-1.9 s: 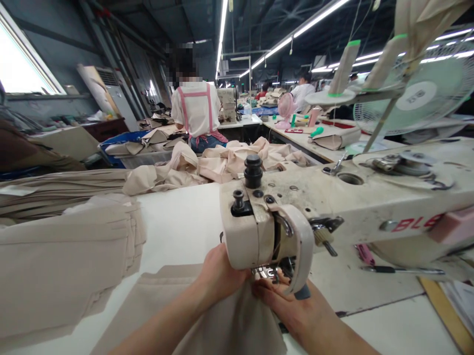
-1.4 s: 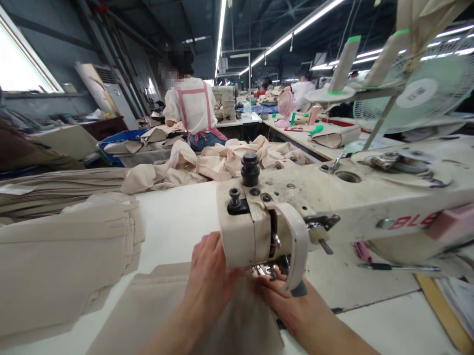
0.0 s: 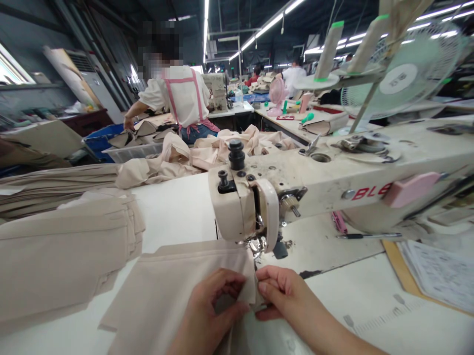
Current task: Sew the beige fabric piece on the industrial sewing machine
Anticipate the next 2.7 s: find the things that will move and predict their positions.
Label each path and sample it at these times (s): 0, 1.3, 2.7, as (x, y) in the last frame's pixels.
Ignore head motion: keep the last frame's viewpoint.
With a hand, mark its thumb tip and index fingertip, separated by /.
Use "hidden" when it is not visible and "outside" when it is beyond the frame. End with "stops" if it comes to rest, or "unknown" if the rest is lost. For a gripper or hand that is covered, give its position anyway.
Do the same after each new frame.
left hand: (244, 303)/(247, 288) (257, 318)/(265, 317) unknown
right hand: (251, 285)/(250, 288) (269, 307)/(253, 295) (274, 285)/(259, 263)

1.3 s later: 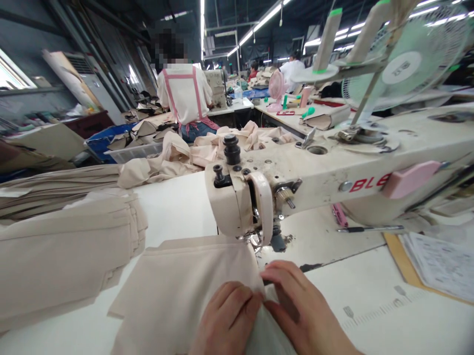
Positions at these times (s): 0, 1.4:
right hand: (269, 299)/(253, 288) (274, 278)/(259, 257)

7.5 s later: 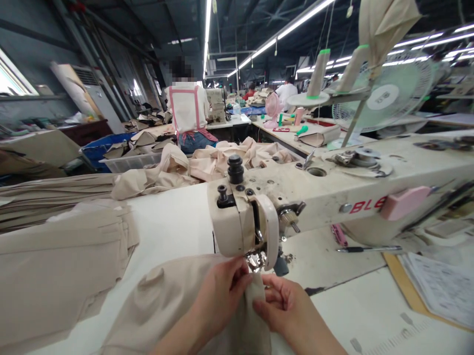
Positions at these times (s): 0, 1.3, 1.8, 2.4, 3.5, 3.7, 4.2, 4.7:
beige fabric piece: (181, 299) (172, 282) (179, 281) (179, 270) (178, 279) (178, 277) (176, 278) (174, 279)
left hand: (248, 277)/(250, 283) (241, 273)/(241, 261) (244, 293)/(253, 298) (242, 276)/(248, 280) stops
right hand: (255, 312)/(247, 288) (265, 302)/(243, 285) (275, 323)/(246, 302) (277, 300)/(244, 273) (280, 306)/(246, 277) (279, 304)/(247, 279) (277, 295)/(252, 274) (277, 297)/(251, 275)

